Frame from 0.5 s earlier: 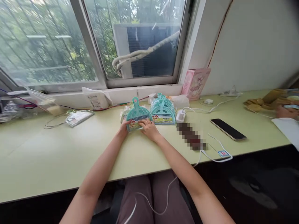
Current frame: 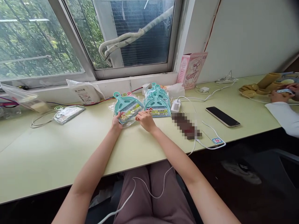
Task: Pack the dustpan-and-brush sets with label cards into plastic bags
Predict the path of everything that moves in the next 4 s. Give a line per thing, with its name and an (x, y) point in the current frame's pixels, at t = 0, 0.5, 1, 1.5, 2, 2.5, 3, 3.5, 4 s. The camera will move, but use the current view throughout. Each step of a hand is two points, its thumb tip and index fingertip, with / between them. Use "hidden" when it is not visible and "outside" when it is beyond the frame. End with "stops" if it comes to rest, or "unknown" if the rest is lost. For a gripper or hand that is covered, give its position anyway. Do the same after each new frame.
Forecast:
teal dustpan-and-brush set: (128, 108) (130, 106) (134, 108) (131, 113) (130, 117) (139, 104) (133, 111) (107, 109) (140, 114)
clear plastic bag: (128, 110) (130, 109) (134, 111) (128, 115) (121, 118) (86, 122) (79, 128) stops
colorful label card: (131, 114) (134, 113) (140, 115) (137, 116) (138, 118) (146, 109) (141, 114) (135, 128) hidden
left hand: (121, 111)/(123, 110) (123, 110)/(124, 108) (122, 109)/(127, 109) (110, 108)/(112, 108) (113, 111)/(114, 113) (76, 125)/(67, 128) (127, 110)/(127, 109) (100, 112)/(99, 112) (129, 112)/(130, 111)
right hand: (138, 117)/(136, 120) (141, 113)/(140, 114) (139, 113)/(144, 114) (137, 114)/(142, 115) (138, 116)/(141, 115) (146, 108)/(152, 112) (141, 112)/(143, 114) (139, 121)/(139, 114) (137, 118)/(136, 118)

